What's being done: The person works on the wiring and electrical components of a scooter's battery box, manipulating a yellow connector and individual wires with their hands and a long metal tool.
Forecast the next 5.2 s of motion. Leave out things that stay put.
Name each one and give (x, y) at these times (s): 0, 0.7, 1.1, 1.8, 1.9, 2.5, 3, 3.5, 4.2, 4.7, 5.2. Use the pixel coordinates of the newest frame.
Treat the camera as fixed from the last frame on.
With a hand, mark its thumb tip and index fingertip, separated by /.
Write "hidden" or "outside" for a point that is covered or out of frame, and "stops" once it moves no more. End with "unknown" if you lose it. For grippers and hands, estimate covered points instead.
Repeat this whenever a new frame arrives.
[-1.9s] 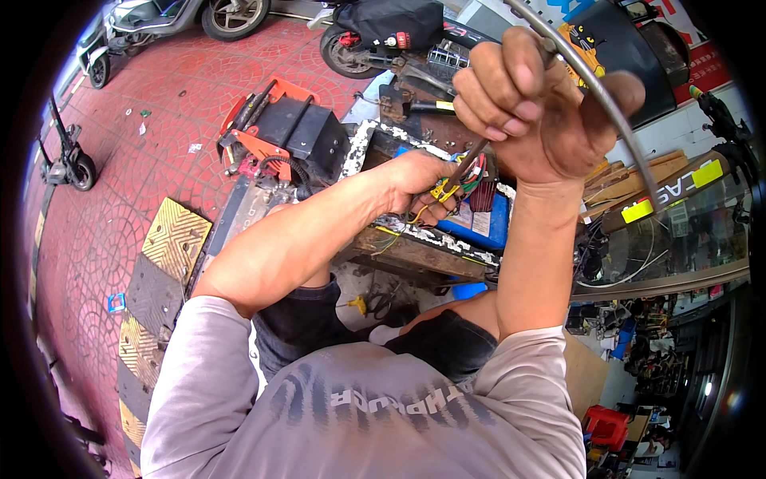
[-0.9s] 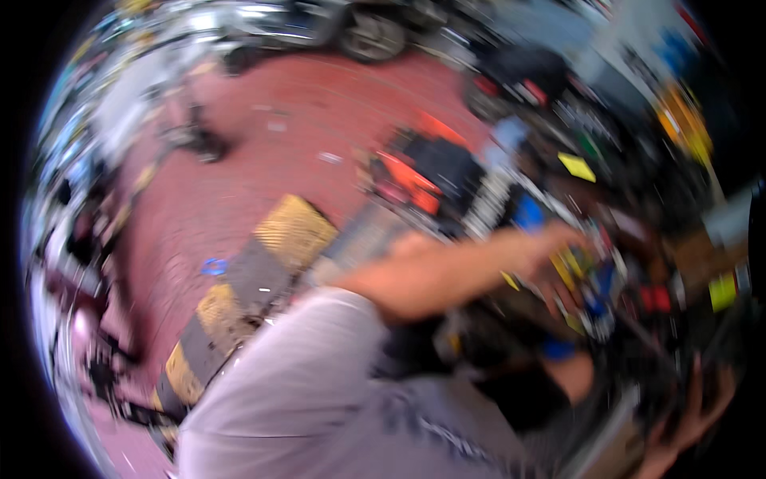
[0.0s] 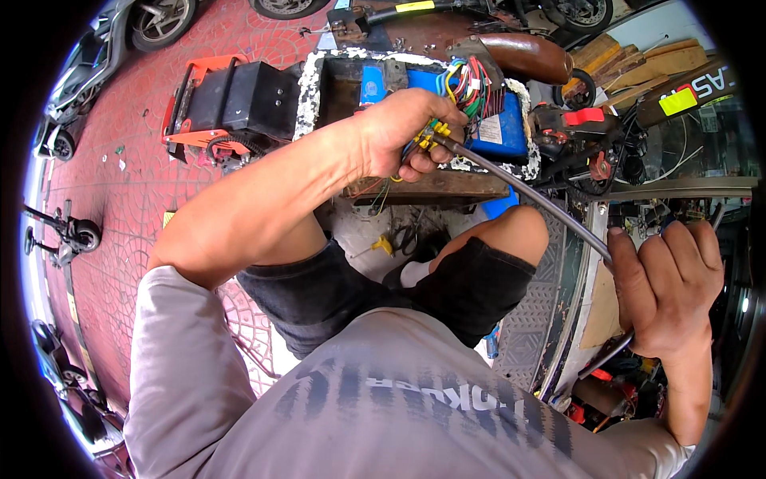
long metal T-handle socket wrench: (545, 201) (547, 204) (554, 211) (554, 217) (556, 217) (540, 223) (542, 220) (540, 223) (544, 212) (526, 220) (543, 222)
yellow terminal block with wires: (433, 134) (427, 143) (416, 133) (416, 135) (420, 143) (421, 151) (421, 157) (418, 136) (417, 143) (444, 140) (427, 134)
left hand: (462, 116)/(456, 142) (450, 128)/(447, 145) (449, 97)/(444, 134) (460, 93)/(454, 143) (465, 101)/(448, 143) (453, 141)/(455, 150) (444, 142)/(442, 152) (447, 122)/(434, 137) (453, 128)/(440, 141) (466, 120)/(463, 138) (462, 97)/(446, 133)
right hand: (632, 278)/(630, 234) (605, 257)/(615, 231) (623, 284)/(631, 238) (627, 281)/(618, 224) (626, 278)/(616, 224) (594, 281)/(600, 253) (588, 268)/(593, 250) (590, 282)/(600, 250) (618, 280)/(620, 237) (601, 271)/(562, 278) (594, 289)/(598, 254)

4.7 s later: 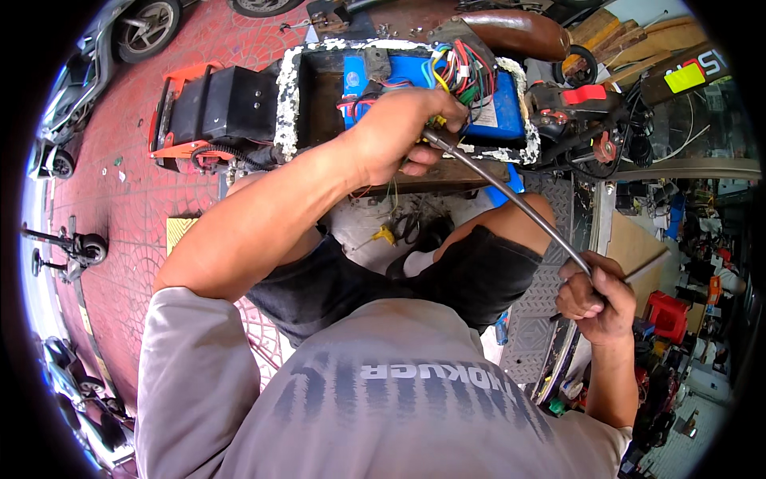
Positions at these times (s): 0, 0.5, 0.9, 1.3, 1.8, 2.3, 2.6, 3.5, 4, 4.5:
long metal T-handle socket wrench: (527, 210) (543, 214) (535, 209) (537, 215) (528, 221) (535, 230) (535, 224) (552, 249) (545, 249) (535, 245)
yellow terminal block with wires: (433, 127) (413, 121) (413, 123) (430, 126) (426, 127) (422, 128) (417, 127) hidden hidden hidden
left hand: (456, 104)/(454, 123) (449, 78)/(433, 119) (455, 85)/(437, 123) (461, 97)/(449, 128) (469, 127)/(466, 143) (458, 85)/(444, 130) (458, 83)/(445, 131) (431, 82)/(415, 118) (415, 104)/(405, 128) (408, 115)/(409, 128)
right hand: (608, 266)/(567, 272) (599, 288)/(604, 251) (624, 291)/(620, 240) (602, 294)/(604, 249) (588, 281)/(562, 276) (577, 300)/(585, 269) (587, 297)/(595, 262) (578, 304)/(587, 274) (570, 299)/(577, 271) (560, 287)/(567, 269)

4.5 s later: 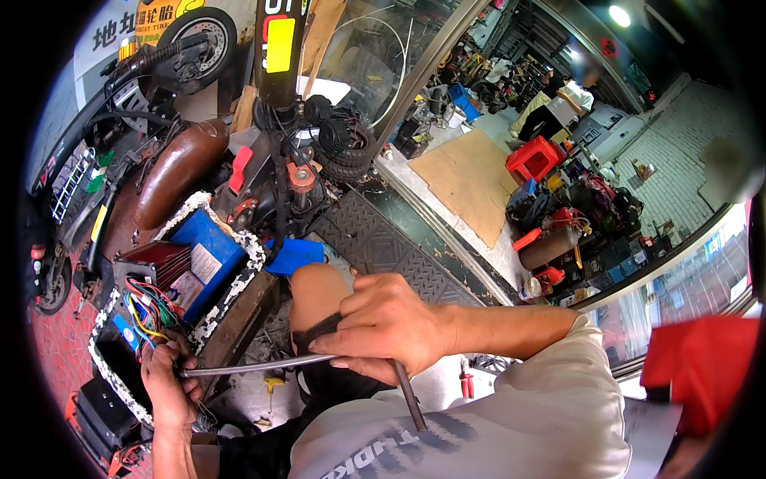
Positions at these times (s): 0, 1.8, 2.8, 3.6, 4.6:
yellow terminal block with wires: hidden (149, 359) (227, 374) stops
red finned controller box: (156, 262) (156, 262) (157, 268) (177, 259) (187, 264)
small white plastic connector: hidden hidden (172, 302) (172, 302) (186, 442)
left hand: (163, 341)/(173, 348) (121, 356)/(131, 342) (187, 403)/(166, 386) (137, 327)/(132, 315) (184, 448)/(180, 431)
right hand: (342, 357)/(325, 346) (394, 283)/(393, 287) (177, 327)/(172, 300) (188, 293)/(197, 281) (206, 304)/(201, 292)

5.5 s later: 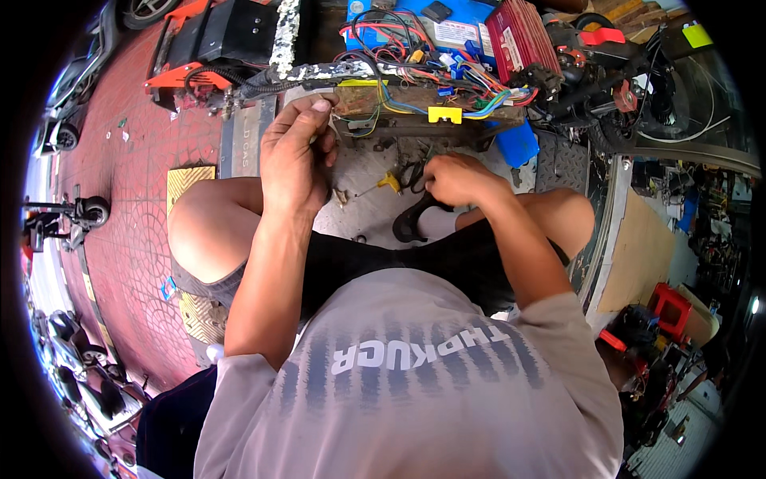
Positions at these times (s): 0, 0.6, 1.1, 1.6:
black-handled scissors: (413, 171) (421, 170) (425, 169) (540, 241)
left hand: (321, 103)/(333, 100) (282, 108)/(300, 112) (347, 137)/(356, 129) (369, 84)/(376, 69)
right hand: (438, 188)/(439, 185) (409, 173)/(416, 171) (424, 166)/(425, 168) (546, 243)/(533, 232)

